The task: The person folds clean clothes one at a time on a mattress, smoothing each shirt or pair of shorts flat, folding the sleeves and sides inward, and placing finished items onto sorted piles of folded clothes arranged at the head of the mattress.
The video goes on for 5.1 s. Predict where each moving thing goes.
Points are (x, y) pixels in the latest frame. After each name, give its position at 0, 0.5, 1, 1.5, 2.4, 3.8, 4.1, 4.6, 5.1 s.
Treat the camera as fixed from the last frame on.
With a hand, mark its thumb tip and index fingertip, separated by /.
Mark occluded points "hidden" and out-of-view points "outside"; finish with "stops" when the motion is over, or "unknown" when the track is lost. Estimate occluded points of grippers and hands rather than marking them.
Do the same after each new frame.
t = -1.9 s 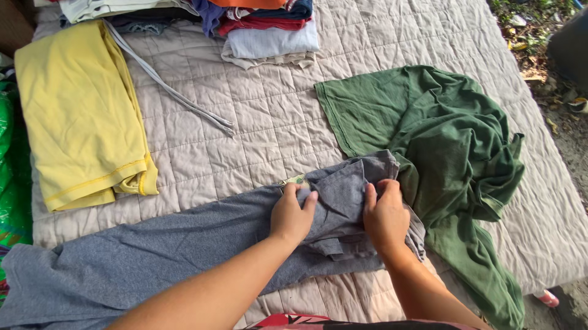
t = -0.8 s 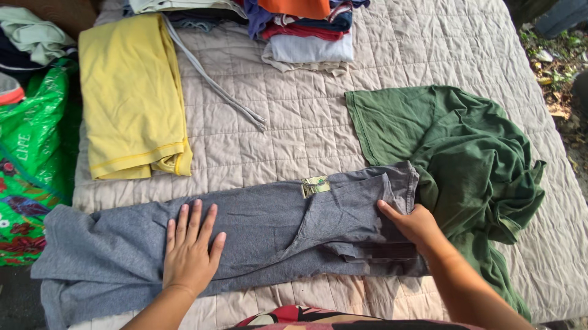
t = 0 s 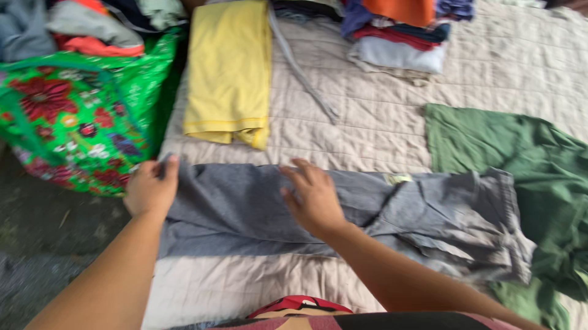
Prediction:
gray T-shirt: (335, 213) (312, 195) (291, 194) (300, 192) (305, 204) (349, 214) (367, 219) (371, 223) (379, 221)
left hand: (175, 159)/(158, 167) (166, 150)/(168, 163) (161, 196)/(150, 197) (166, 201)/(136, 202) (149, 189)/(155, 204) (424, 260)/(427, 197) (286, 200)/(265, 186) (310, 168)/(304, 167) (358, 222)/(358, 189)
right hand: (287, 190)/(287, 167) (231, 149)/(240, 148) (180, 226)/(177, 188) (196, 149)/(202, 161) (224, 246)/(224, 200) (481, 202)/(424, 198) (450, 207)/(458, 207) (459, 219)/(465, 226) (362, 216)/(375, 187)

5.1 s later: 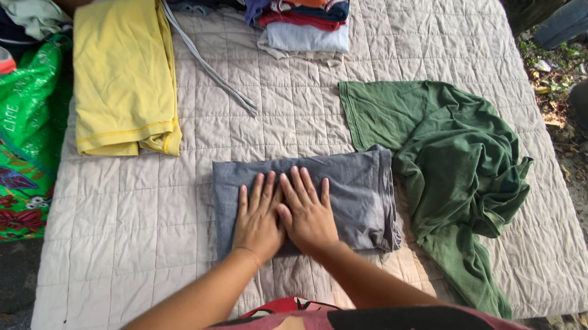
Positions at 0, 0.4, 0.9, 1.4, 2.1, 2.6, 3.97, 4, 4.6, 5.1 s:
gray T-shirt: (305, 204) (299, 203) (301, 205) (282, 201) (275, 197) (282, 196) (106, 63) (101, 61) (92, 73) (92, 73)
navy, gray and coral sports jersey: (6, 60) (6, 60) (6, 60) (6, 60) (6, 60) (6, 60) (6, 60) (6, 60) outside (161, 70)
left hand: (287, 208)/(281, 175) (263, 199)/(250, 166) (228, 216)/(212, 217) (208, 196)/(184, 191) (219, 181)/(207, 150) (211, 202)/(206, 196) (76, 77)/(47, 51) (73, 76)/(43, 49) outside outside
right hand: (288, 202)/(295, 171) (335, 182)/(356, 155) (382, 251)/(405, 242) (365, 261)/(372, 257) (341, 182)/(353, 152) (303, 187)/(307, 171) (130, 72)/(143, 35) (121, 66)/(131, 26) outside outside

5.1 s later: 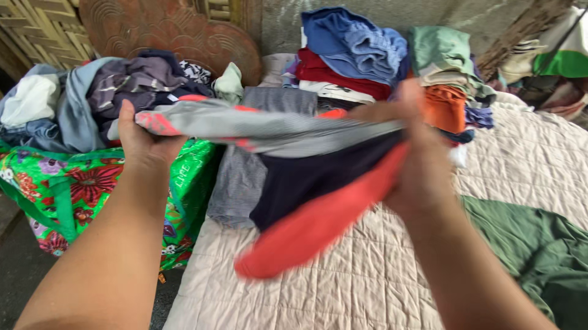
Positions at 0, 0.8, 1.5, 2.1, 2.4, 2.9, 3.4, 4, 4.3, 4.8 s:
navy, gray and coral sports jersey: (303, 160) (552, 273) (407, 288) outside (530, 232) (422, 295) (411, 298) (388, 273) (392, 269) (385, 311)
left hand: (123, 100)/(172, 91) (379, 104)/(373, 96) (416, 313)/outside (383, 221)/(398, 239) (359, 80)/(382, 73) (265, 290)/(250, 280) outside (298, 275)/(294, 279) (300, 264)/(302, 270) outside
right hand: (418, 104)/(371, 131) outside (484, 298)/(498, 299) outside outside outside outside (528, 302)/(529, 307) (551, 298)/(532, 299) outside

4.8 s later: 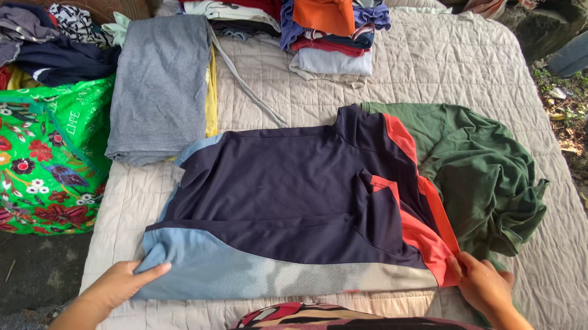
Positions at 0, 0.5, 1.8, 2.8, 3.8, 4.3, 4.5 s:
navy, gray and coral sports jersey: (299, 215) (297, 208) (279, 205) (283, 203) (282, 206) (277, 206) (277, 205)
left hand: (168, 269)/(161, 276) (181, 238)/(148, 244) (351, 224)/(355, 203) (338, 200)/(341, 189) (342, 256)/(354, 253) (348, 278)/(358, 274) (339, 279)/(352, 268)
right hand: (450, 260)/(455, 263) (420, 240)/(436, 239) (366, 209)/(360, 202) (388, 204)/(389, 188) (417, 247)/(409, 239) (395, 212)/(394, 216) (408, 214)/(417, 220)

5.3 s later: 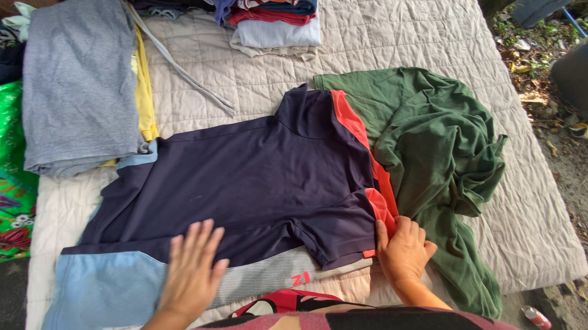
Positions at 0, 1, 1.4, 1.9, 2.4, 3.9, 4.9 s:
navy, gray and coral sports jersey: (243, 204) (252, 218) (257, 223) (235, 198) (244, 232) (246, 235) (240, 251)
left hand: (224, 261)/(218, 228) (109, 292)/(56, 288) (149, 188)/(130, 171) (64, 162)/(45, 158) (74, 278)/(69, 268) (82, 241)/(70, 256) (70, 269)/(59, 275)
right hand: (379, 224)/(399, 217) (377, 268)/(367, 238) (328, 131)/(365, 102) (329, 60)/(328, 55) (388, 182)/(379, 181) (318, 191)/(326, 161) (363, 209)/(379, 212)

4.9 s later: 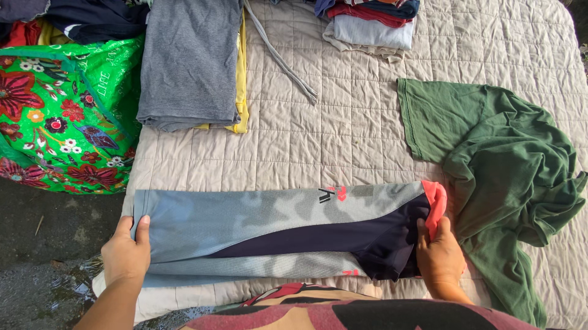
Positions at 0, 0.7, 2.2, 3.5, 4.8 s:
navy, gray and coral sports jersey: (294, 236) (296, 160) (284, 200) (284, 197) (287, 201)
left hand: (146, 218)/(134, 221) (79, 147)/(70, 146) (130, 218)/(122, 224) (365, 242)/(375, 207) (360, 180)/(353, 151)
right hand: (419, 222)/(435, 227) (494, 153)/(511, 150) (443, 229)/(467, 227) (425, 209)/(420, 188) (399, 167)/(416, 158)

